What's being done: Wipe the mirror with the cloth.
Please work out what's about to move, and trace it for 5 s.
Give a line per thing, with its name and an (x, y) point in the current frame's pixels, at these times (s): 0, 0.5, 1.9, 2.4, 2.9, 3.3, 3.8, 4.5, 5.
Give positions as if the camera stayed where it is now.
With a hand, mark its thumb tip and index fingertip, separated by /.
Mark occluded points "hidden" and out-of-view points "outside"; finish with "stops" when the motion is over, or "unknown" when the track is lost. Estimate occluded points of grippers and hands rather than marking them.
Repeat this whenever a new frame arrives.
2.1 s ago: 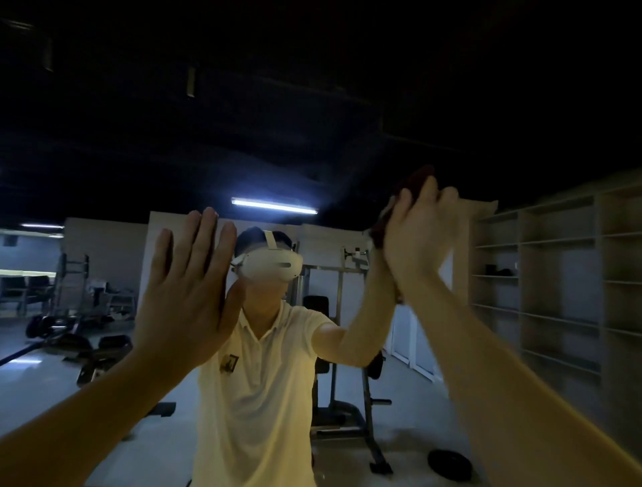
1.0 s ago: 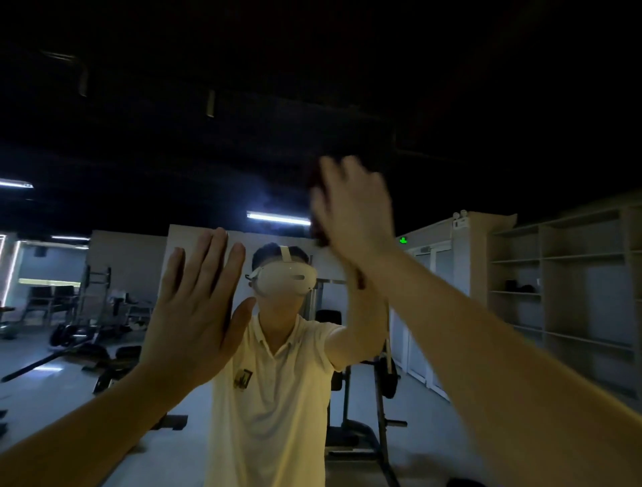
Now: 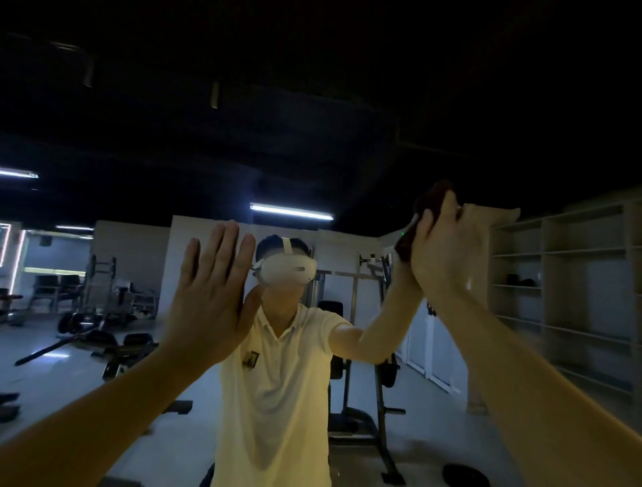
dark red cloth: (424, 216) (259, 338) (173, 431) (304, 450) outside outside outside outside (110, 432)
left hand: (261, 283)/(244, 236) (194, 335)/(182, 279) (173, 372)/(159, 312) outside/(131, 431) outside/(123, 429) outside/(118, 431) outside/(51, 453) outside/(8, 453) outside/(8, 448)
right hand: (431, 210)/(453, 194) (256, 336)/(265, 298) (173, 444)/(190, 413) (302, 454)/(324, 439) outside outside outside outside/(157, 472) (100, 458)/(131, 414)

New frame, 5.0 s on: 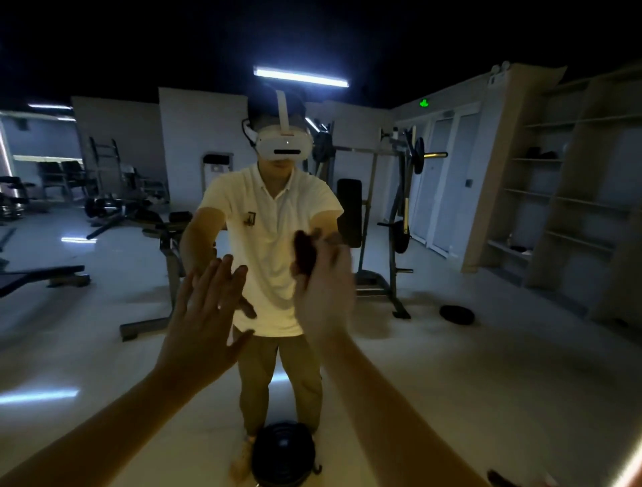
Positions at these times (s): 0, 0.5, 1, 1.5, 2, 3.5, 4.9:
dark red cloth: (306, 255) (445, 195) (307, 187) (334, 102) (447, 78) outside outside
left hand: (254, 323)/(239, 266) (257, 200)/(234, 139) (258, 192)/(226, 126) (259, 191)/(226, 126) (233, 109)/(191, 28) (243, 102)/(197, 22) (83, 83)/(27, 12)
right hand: (304, 271)/(318, 243) (454, 197)/(469, 180) (305, 189)/(322, 153) (330, 87)/(364, 54) (461, 48)/(494, 20) outside (122, 1)/outside

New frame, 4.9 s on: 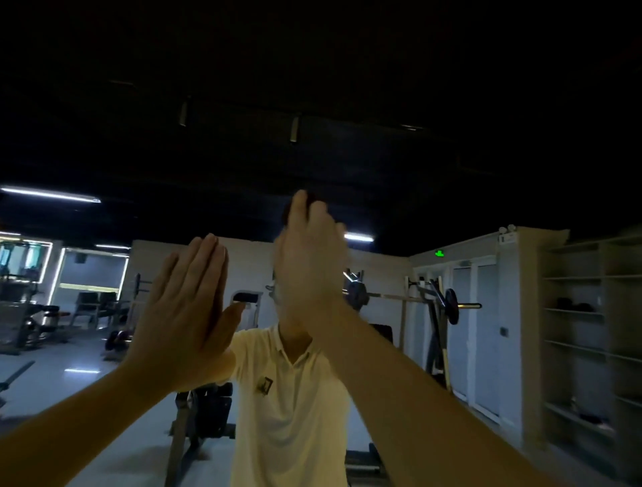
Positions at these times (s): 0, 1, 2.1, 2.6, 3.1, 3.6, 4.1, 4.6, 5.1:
dark red cloth: (296, 213) (346, 278) (321, 320) (440, 361) (249, 412) (383, 417) outside outside outside
left hand: (240, 297)/(214, 244) (241, 303)/(218, 251) (219, 388)/(202, 326) (229, 415)/(203, 346) (220, 411)/(202, 348) (222, 409)/(202, 349) outside/(197, 436) outside/(193, 442) outside/(189, 442)
right hand: (284, 234)/(309, 198) (348, 264)/(362, 228) (298, 339)/(332, 297) (443, 366)/(464, 330) (248, 443)/(247, 398) (368, 430)/(406, 396) outside/(379, 480) outside outside/(393, 478)

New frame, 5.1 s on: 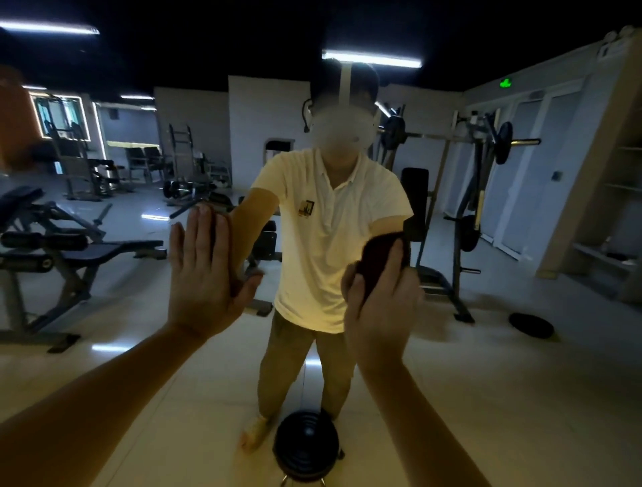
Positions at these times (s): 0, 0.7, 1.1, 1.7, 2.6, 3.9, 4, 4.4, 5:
dark red cloth: (381, 261) (332, 113) (263, 65) outside outside (246, 8) (164, 7) (192, 29) outside
left hand: (258, 268)/(216, 215) (180, 220)/(167, 165) (94, 76)/(55, 5) (95, 72)/(53, 2) (97, 75)/(55, 3) (107, 83)/(56, 3) (105, 87)/(57, 4) (90, 107)/(49, 28) (103, 83)/(52, 5)
right hand: (364, 271)/(401, 246) (327, 110)/(355, 82) (250, 99)/(253, 41) outside outside (229, 14)/outside (149, 36)/outside (189, 27)/outside outside

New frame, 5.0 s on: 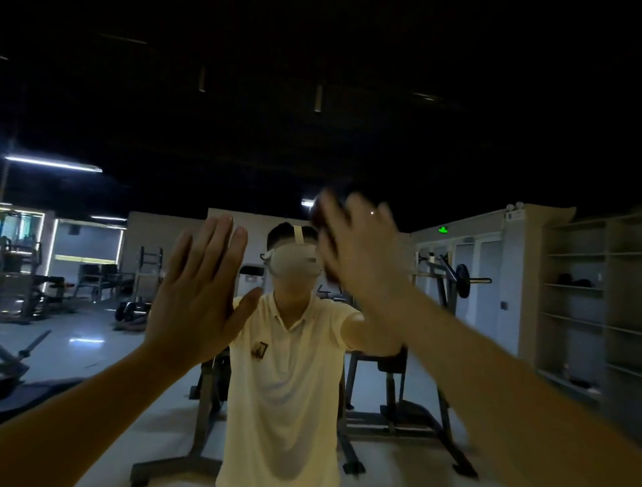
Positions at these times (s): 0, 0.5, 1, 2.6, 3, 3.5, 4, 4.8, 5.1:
dark red cloth: (326, 223) (315, 275) (305, 231) (317, 402) (290, 440) (256, 470) outside outside (302, 386)
left hand: (260, 284)/(234, 228) (258, 284)/(234, 228) (253, 282)/(236, 230) (217, 363)/(205, 309) (167, 465)/(147, 370) outside/(118, 388) outside/(119, 390) outside/(108, 394) (75, 383)/(58, 299)
right hand: (322, 228)/(330, 192) (309, 294)/(313, 254) (291, 249)/(312, 215) (307, 399)/(322, 379) (287, 450)/(293, 408) (241, 481)/(284, 441) outside/(233, 474) outside/(137, 448) (301, 380)/(340, 354)

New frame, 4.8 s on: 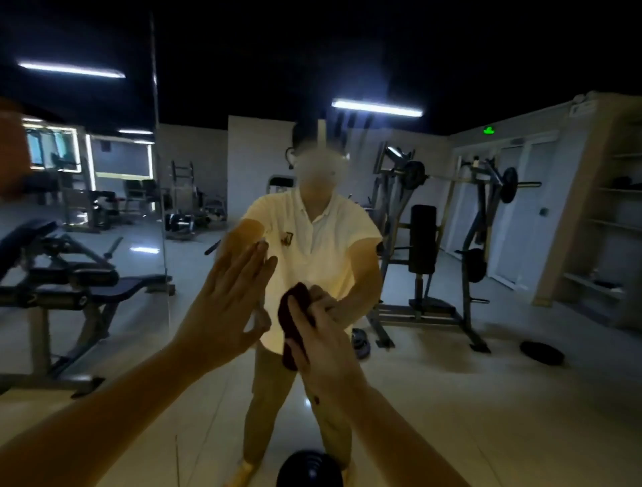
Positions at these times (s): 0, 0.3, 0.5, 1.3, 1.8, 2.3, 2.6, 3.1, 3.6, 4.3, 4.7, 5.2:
dark red cloth: (295, 319) (418, 254) (339, 236) (365, 141) (426, 132) (281, 158) (403, 36) (329, 37) (269, 153) (254, 122) (240, 63) outside
left hand: (273, 321)/(268, 257) (247, 248)/(218, 182) (249, 252)/(219, 181) (252, 256)/(221, 184) (233, 186)/(217, 128) (240, 117)/(205, 55) (238, 116)/(204, 55) (239, 119)/(204, 56) (235, 115)/(206, 56) (224, 123)/(205, 61) (221, 117)/(209, 63) (124, 98)/(93, 44)
right hand: (290, 330)/(295, 295) (420, 249)/(456, 228) (335, 231)/(366, 201) (348, 148)/(380, 113) (426, 136)/(439, 102) (275, 179)/(281, 135) (406, 10)/outside (326, 29)/outside (272, 179)/(263, 137) (265, 145)/(252, 99) (235, 84)/(242, 35) outside

